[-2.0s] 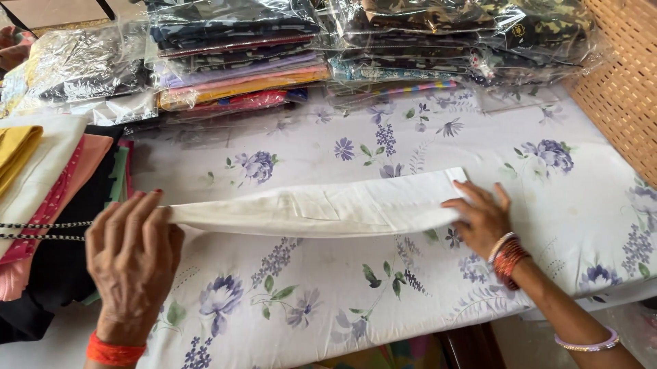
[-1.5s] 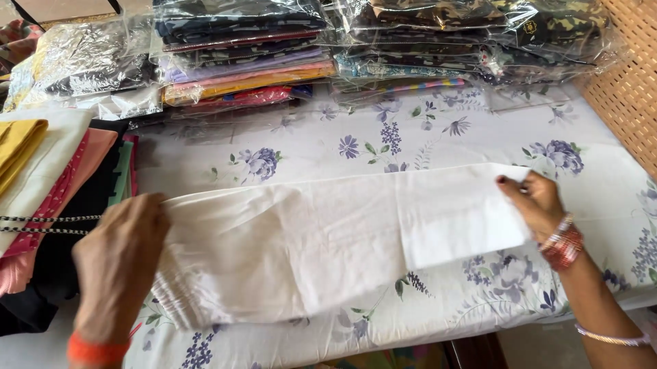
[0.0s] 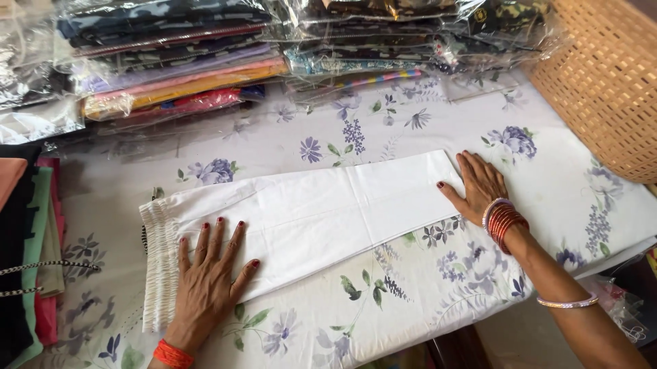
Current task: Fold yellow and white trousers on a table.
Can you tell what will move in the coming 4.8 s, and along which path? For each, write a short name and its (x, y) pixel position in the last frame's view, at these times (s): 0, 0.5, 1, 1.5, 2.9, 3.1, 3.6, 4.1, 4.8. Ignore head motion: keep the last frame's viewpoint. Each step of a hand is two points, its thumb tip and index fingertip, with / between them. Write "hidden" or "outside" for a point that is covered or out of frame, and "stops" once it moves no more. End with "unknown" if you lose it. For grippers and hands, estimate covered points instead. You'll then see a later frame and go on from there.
white trousers with striped drawstring: (300, 223) (302, 222) (300, 224) (303, 226) (262, 237) (259, 238) (257, 240) stops
left hand: (256, 264)/(239, 223) (277, 257)/(260, 208) (325, 229)/(317, 192) (315, 222)/(311, 196) (255, 198)/(249, 188) (249, 197)/(244, 187) (240, 198)/(235, 185) (307, 224)/(286, 189) (272, 213)/(249, 188)
right hand: (442, 186)/(462, 153) (439, 194)/(464, 174) (441, 187)/(463, 165) (441, 187)/(459, 166) (331, 186)/(329, 148) (304, 198)/(301, 161) (292, 196)/(286, 178) (320, 221)/(315, 177) (342, 230)/(334, 193)

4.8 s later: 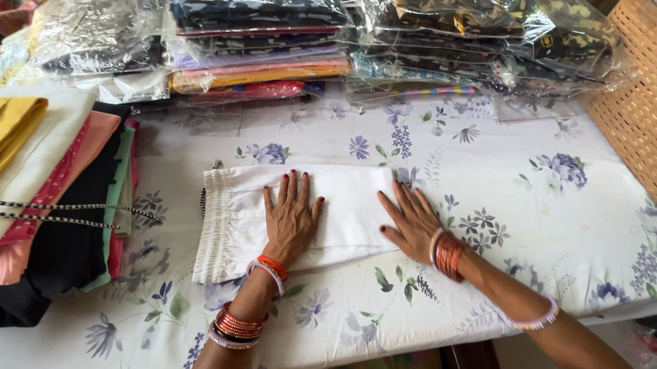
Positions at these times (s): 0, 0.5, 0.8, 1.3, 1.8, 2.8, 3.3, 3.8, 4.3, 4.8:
white trousers with striped drawstring: (300, 218) (307, 217) (307, 217) (328, 215) (333, 221) (307, 228) (316, 228) stops
left hand: (321, 198)/(303, 173) (283, 171)/(280, 152) (291, 178)/(299, 161) (313, 195)/(317, 176) (325, 206)/(349, 200) (282, 248)/(281, 221) (319, 215)/(300, 182) (315, 210)/(300, 180) (315, 211)/(300, 179) (312, 211)/(299, 174)
right hand: (383, 227)/(381, 191) (397, 218)/(407, 183) (394, 216)/(394, 191) (416, 199)/(415, 174) (376, 189)/(370, 164) (338, 218)/(339, 169) (328, 241)/(326, 189) (338, 276)/(318, 229) (363, 340)/(330, 298) (347, 215)/(339, 177)

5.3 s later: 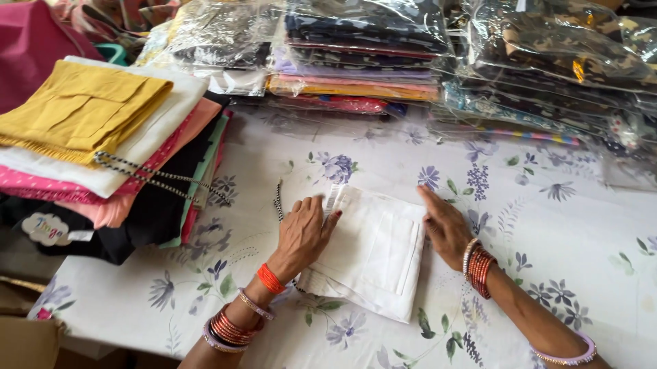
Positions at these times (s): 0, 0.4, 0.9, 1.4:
white trousers with striped drawstring: (363, 252) (370, 252) (369, 249) (277, 140)
left hand: (340, 213)/(321, 194) (344, 234)/(317, 226) (338, 215)/(339, 193) (268, 88)/(273, 75)
right hand: (421, 222)/(417, 191) (452, 199)/(436, 182) (456, 183)/(440, 175) (461, 177)/(443, 174)

